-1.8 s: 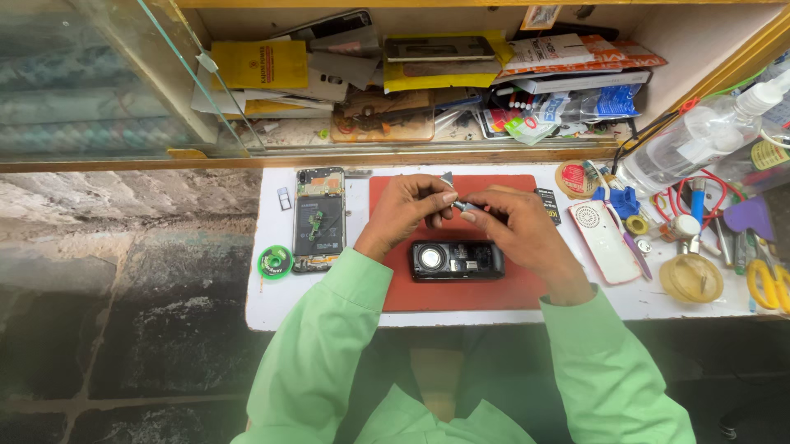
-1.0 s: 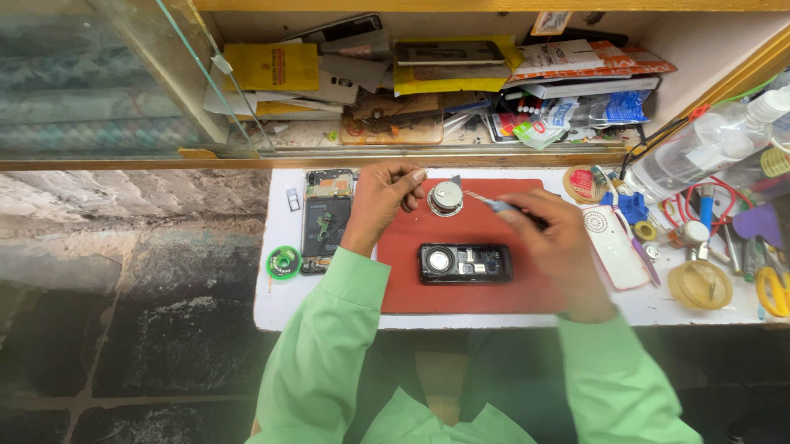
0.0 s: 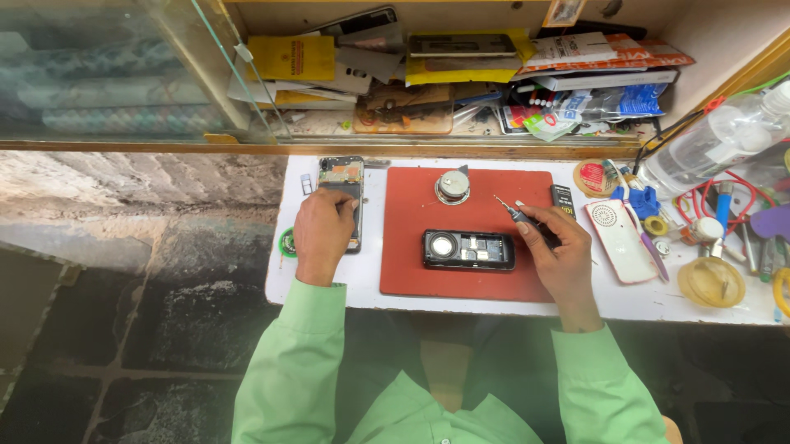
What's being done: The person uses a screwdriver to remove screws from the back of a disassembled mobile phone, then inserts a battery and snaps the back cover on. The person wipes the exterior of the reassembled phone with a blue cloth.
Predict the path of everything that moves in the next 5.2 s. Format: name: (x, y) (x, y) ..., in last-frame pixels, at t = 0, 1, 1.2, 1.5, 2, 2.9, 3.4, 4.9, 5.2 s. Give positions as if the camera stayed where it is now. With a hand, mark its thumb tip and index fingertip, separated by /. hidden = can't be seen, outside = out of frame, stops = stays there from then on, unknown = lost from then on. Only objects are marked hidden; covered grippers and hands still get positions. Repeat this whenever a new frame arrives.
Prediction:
left hand: (354, 201)/(350, 202) (427, 204)/(422, 202) (423, 198)/(415, 199) (412, 199)/(412, 201) (413, 204)/(412, 204) (396, 197)/(388, 185) (451, 177)/(445, 175) (459, 196)/(446, 189) (468, 202)/(456, 190)

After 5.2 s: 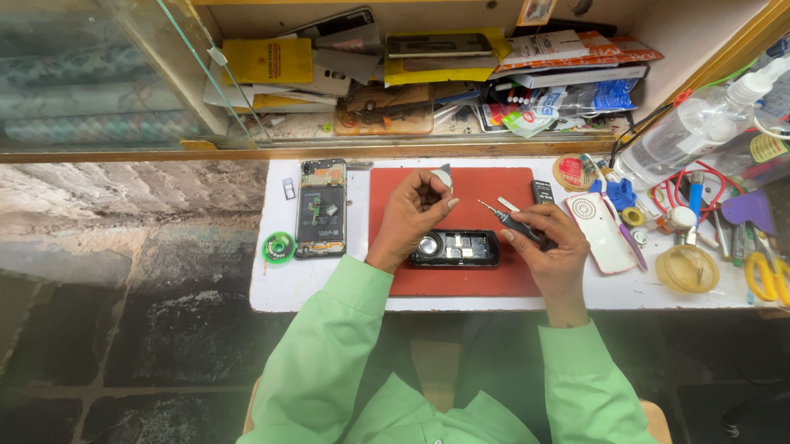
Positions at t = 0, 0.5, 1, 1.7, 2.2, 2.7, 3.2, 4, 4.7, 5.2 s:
left hand: (454, 201)/(442, 190) (460, 199)/(448, 190) (469, 204)/(472, 198) (464, 207)/(468, 200) (471, 207)/(474, 201) (469, 205)/(473, 200) (467, 206)/(474, 200) (467, 208)/(470, 206) (467, 209)/(468, 207) (440, 194)/(442, 190)

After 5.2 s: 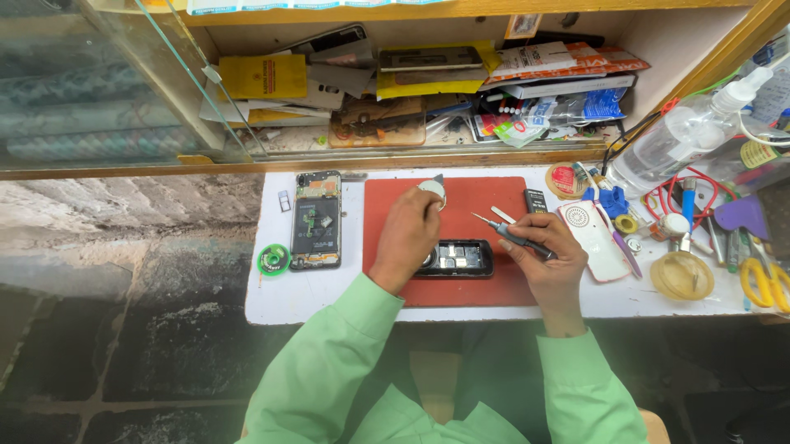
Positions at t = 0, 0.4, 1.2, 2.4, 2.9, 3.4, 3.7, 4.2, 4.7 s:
grey precision screwdriver: (511, 234) (516, 232) (501, 236) (514, 232) (565, 258) (554, 263) (547, 272) (560, 261) (551, 255)
left hand: (436, 201)/(438, 198) (444, 205)/(445, 191) (459, 218)/(457, 193) (463, 222)/(460, 199) (432, 276)/(425, 231) (430, 278)/(426, 232) (429, 275)/(422, 228) (429, 277)/(426, 231) (428, 282)/(422, 233)
right hand: (505, 242)/(511, 228) (510, 240)/(516, 224) (494, 244)/(501, 225) (517, 236)/(532, 222) (559, 267)/(565, 247) (550, 270)/(555, 255) (546, 280)/(550, 263) (561, 269)/(567, 254) (551, 261)/(557, 250)

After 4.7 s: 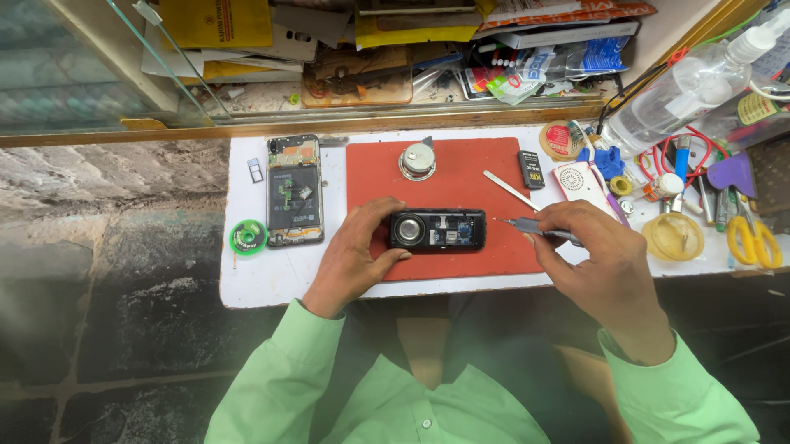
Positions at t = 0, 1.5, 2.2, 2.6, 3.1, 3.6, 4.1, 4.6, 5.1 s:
grey precision screwdriver: (538, 228) (518, 237) (508, 228) (506, 228) (510, 223) (506, 223) (507, 221) (508, 227) (510, 231)
right hand: (538, 235)/(545, 222) (500, 242)/(512, 231) (491, 231)/(500, 217) (492, 237)/(487, 215) (490, 231)/(496, 208) (490, 230)/(498, 217) (490, 225)/(497, 212) (492, 232)/(497, 217) (492, 240)/(496, 226)

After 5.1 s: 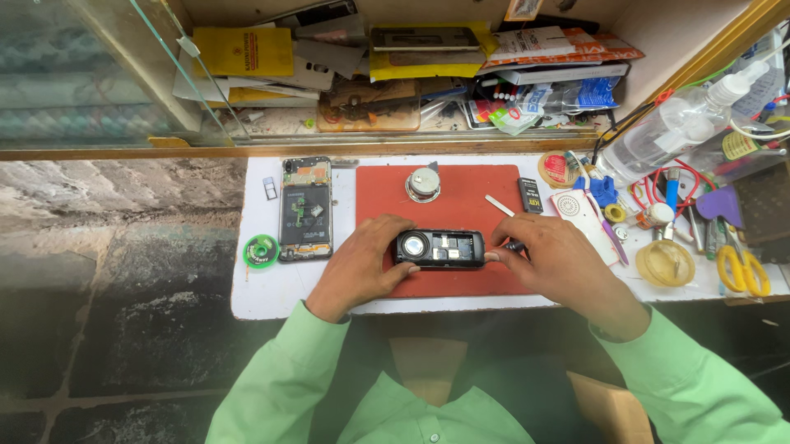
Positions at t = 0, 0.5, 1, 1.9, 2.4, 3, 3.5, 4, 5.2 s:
grey precision screwdriver: (510, 248) (510, 261) (502, 259) (571, 279) (569, 248) (515, 246) (593, 204) (596, 244) (497, 261)
metal tweezers: (500, 206) (500, 206) (500, 206) (500, 206) (500, 206) (496, 220) (567, 174) (528, 194) (528, 194)
left hand: (414, 273)/(411, 227) (415, 268)/(405, 233) (411, 254)/(399, 222) (436, 177)/(429, 176) (396, 191)/(386, 192) (364, 244)/(358, 237) (371, 237)/(361, 224) (376, 231)/(365, 218) (437, 244)/(424, 229)
right hand: (492, 256)/(496, 243) (495, 271)/(489, 237) (493, 267)/(486, 234) (563, 282)/(580, 264) (560, 247)/(598, 216) (519, 254)/(516, 232) (569, 194)/(591, 189) (597, 204)/(591, 203) (502, 262)/(511, 246)

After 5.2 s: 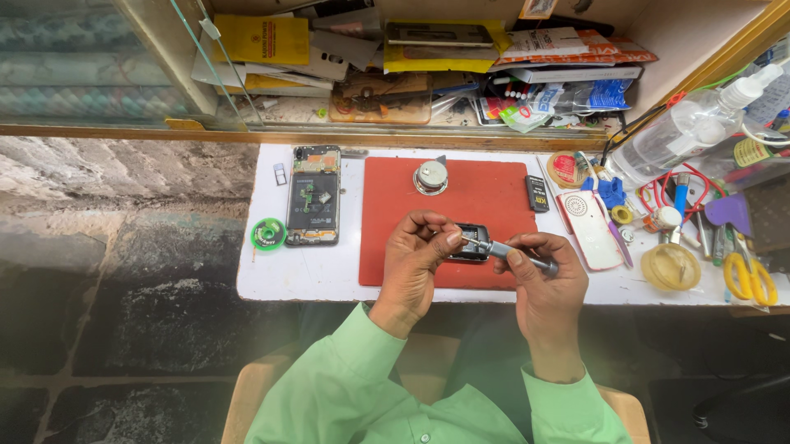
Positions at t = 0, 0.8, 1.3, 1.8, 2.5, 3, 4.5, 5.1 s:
grey precision screwdriver: (511, 254) (509, 258) (561, 250) (548, 253) (538, 251) (521, 229) (503, 215) (508, 214)
black keypad phone with open back: (459, 242) (459, 242) (446, 244) (451, 245) (451, 247) (447, 249) stops
left hand: (452, 235)/(440, 219) (460, 246)/(446, 224) (416, 266)/(410, 222) (416, 270)/(412, 226) (417, 273)/(414, 228) (415, 275)/(407, 229) stops
right hand: (516, 255)/(525, 241) (510, 266)/(529, 243) (555, 255)/(583, 233) (539, 259)/(553, 239) (531, 255)/(542, 232) (505, 234)/(512, 214) (489, 222)/(485, 206) (494, 222)/(496, 204)

